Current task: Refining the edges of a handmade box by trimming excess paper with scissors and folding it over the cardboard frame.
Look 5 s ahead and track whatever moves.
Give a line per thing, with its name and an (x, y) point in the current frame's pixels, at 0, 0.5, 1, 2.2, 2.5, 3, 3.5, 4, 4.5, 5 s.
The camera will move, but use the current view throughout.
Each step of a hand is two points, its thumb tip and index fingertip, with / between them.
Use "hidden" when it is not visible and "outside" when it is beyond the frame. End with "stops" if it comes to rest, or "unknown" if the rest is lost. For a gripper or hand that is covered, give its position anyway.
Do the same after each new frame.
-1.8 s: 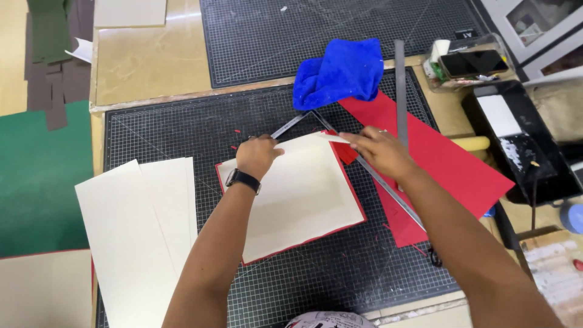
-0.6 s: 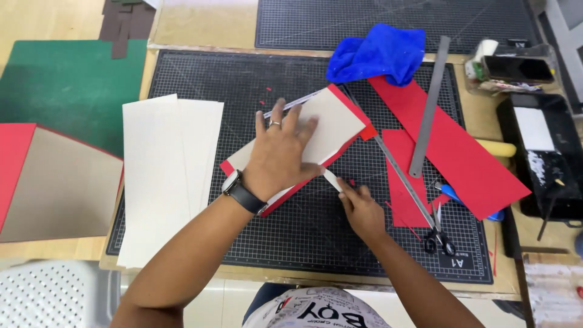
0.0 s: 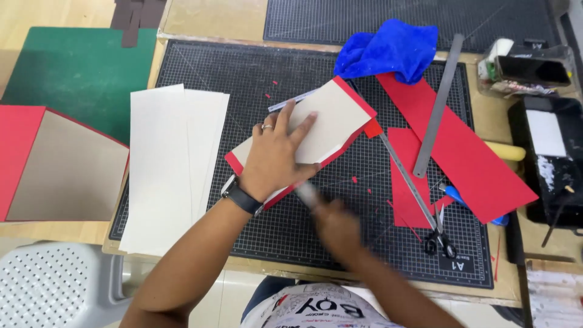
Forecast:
white bone folder: (308, 194) (327, 177) (346, 162) (343, 151) (320, 176) (324, 177) (290, 208) (283, 214) (285, 209) (284, 215)
right hand: (317, 209)/(316, 197) (329, 188)/(344, 196) (351, 180)/(351, 165) (346, 162)/(345, 152) (323, 188)/(329, 190) (326, 193)/(335, 194) (302, 224)/(298, 216) (297, 227)/(286, 213) (295, 218)/(287, 207) (298, 230)/(288, 215)

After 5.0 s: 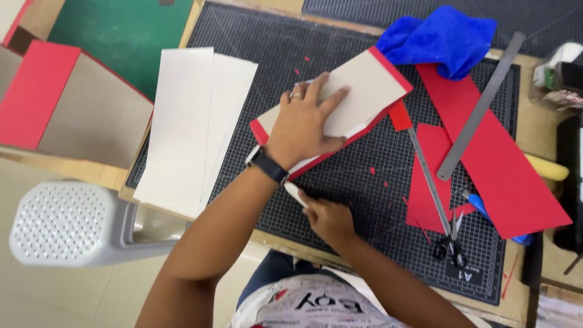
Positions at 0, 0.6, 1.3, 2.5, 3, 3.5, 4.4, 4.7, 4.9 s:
white bone folder: (295, 193) (296, 189) (291, 190) (334, 161) (297, 188) (310, 179) (291, 189) (360, 145) (296, 189)
right hand: (307, 210)/(299, 194) (305, 205)/(304, 198) (299, 207)/(297, 191) (338, 176)/(343, 179) (303, 205)/(305, 200) (319, 194)/(318, 187) (299, 201)/(294, 190) (365, 162)/(367, 150) (304, 205)/(307, 203)

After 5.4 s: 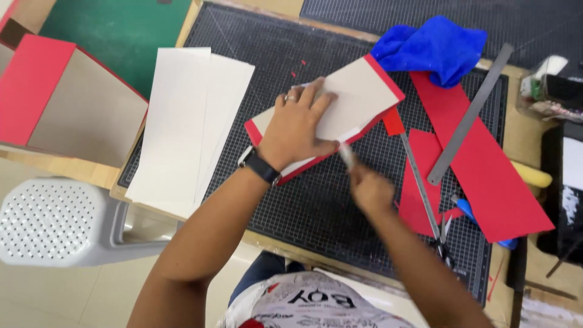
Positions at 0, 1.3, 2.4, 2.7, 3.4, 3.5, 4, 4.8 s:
red box tray with cream lining: (325, 118) (317, 116) (301, 140) (301, 141) (301, 141) (301, 139) (301, 139) (305, 161)
white bone folder: (347, 158) (354, 172) (400, 79) (370, 103) (368, 99) (362, 117) (350, 199) (393, 183)
left hand: (333, 148)/(334, 98) (313, 113)/(303, 69) (296, 181)/(317, 156) (297, 178)/(318, 156) (296, 176)/(317, 155) (297, 174)/(317, 155) (298, 174)/(317, 155) (342, 195)/(351, 175)
right hand: (355, 173)/(362, 175) (367, 195)/(362, 174) (396, 92)/(402, 77) (372, 123)/(372, 112) (379, 118)/(375, 108) (377, 132)/(370, 125) (363, 226)/(353, 217) (403, 202)/(397, 190)

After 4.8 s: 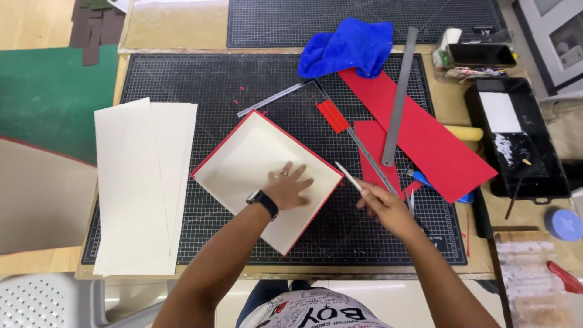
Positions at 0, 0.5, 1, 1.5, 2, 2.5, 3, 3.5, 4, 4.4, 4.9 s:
red box tray with cream lining: (267, 180) (268, 180) (274, 182) (281, 183) (280, 184) (280, 184) (281, 184) (281, 184) (283, 185) (272, 176) (274, 179)
white bone folder: (350, 178) (362, 168) (350, 189) (361, 157) (361, 144) (359, 145) (354, 167) (357, 153) (362, 146) (357, 175) (334, 146)
left hand: (310, 202)/(314, 181) (302, 216)/(318, 182) (330, 197)/(325, 176) (330, 192)/(324, 165) (330, 194)/(325, 164) (329, 195)/(325, 164) (331, 194)/(325, 163) (330, 195)/(326, 164) (344, 171)/(336, 174) (286, 250)/(300, 221) (276, 219)/(294, 180)
right hand: (364, 192)/(356, 182) (374, 186)/(367, 173) (347, 197)/(351, 183) (361, 176)/(364, 165) (380, 158)/(370, 147) (374, 167)/(368, 150) (352, 184)/(356, 167) (373, 168)/(364, 159) (375, 161)/(369, 148) (373, 188)/(367, 185) (356, 153)/(341, 148)

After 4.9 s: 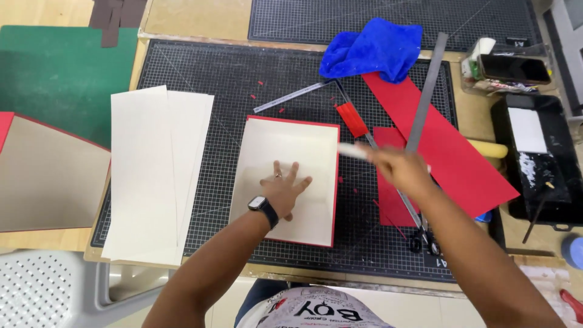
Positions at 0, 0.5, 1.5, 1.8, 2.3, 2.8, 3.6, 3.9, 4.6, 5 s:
red box tray with cream lining: (287, 179) (288, 178) (303, 207) stops
white bone folder: (354, 151) (348, 273) (378, 158) (379, 157) (378, 155) (369, 146) (371, 151) (361, 151) (405, 210) (386, 250)
left hand: (286, 219)/(308, 181) (290, 219)/(311, 177) (332, 216)/(343, 183) (332, 216)/(343, 182) (333, 216)/(344, 182) (332, 216)/(343, 183) (333, 216)/(344, 183) (333, 216)/(344, 183) (339, 243)/(346, 217) (324, 263)/(339, 253)
right hand: (376, 161)/(361, 154) (389, 273)/(353, 266) (381, 177)/(381, 164) (380, 176)/(379, 164) (380, 174)/(378, 162) (377, 166)/(373, 154) (375, 167)/(373, 153) (369, 168)/(366, 159) (405, 232)/(406, 221) (386, 278)/(393, 251)

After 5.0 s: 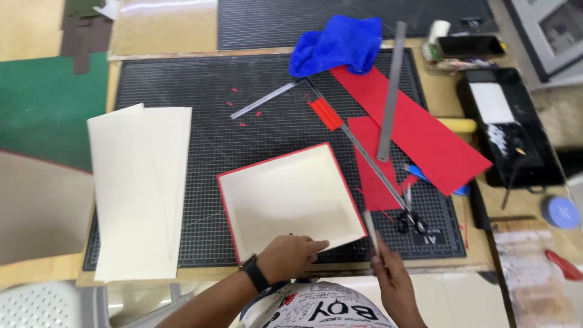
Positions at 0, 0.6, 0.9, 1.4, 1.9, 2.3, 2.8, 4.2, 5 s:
red box tray with cream lining: (290, 202) (267, 165) (218, 102) (35, 129) (192, 170) (174, 182) (122, 177) (2, 203) (4, 207)
white bone folder: (372, 233) (352, 204) (348, 208) (309, 200) outside hidden hidden hidden hidden
red box tray with gray interior: (44, 208) (44, 208) (44, 208) (44, 208) (44, 208) (44, 208) (14, 201) outside outside
left hand: (313, 255)/(328, 243) (233, 204)/(234, 213) (210, 146)/(212, 132) (21, 218)/(26, 202) (219, 207)/(146, 220) (202, 280)/(198, 244) outside outside outside
right hand: (376, 260)/(379, 234) (361, 223)/(360, 205) (356, 224)/(354, 210) (317, 207)/(317, 189) outside/(98, 305) (126, 178)/(127, 168) (46, 163)/(60, 132) outside (100, 198)/(103, 194)

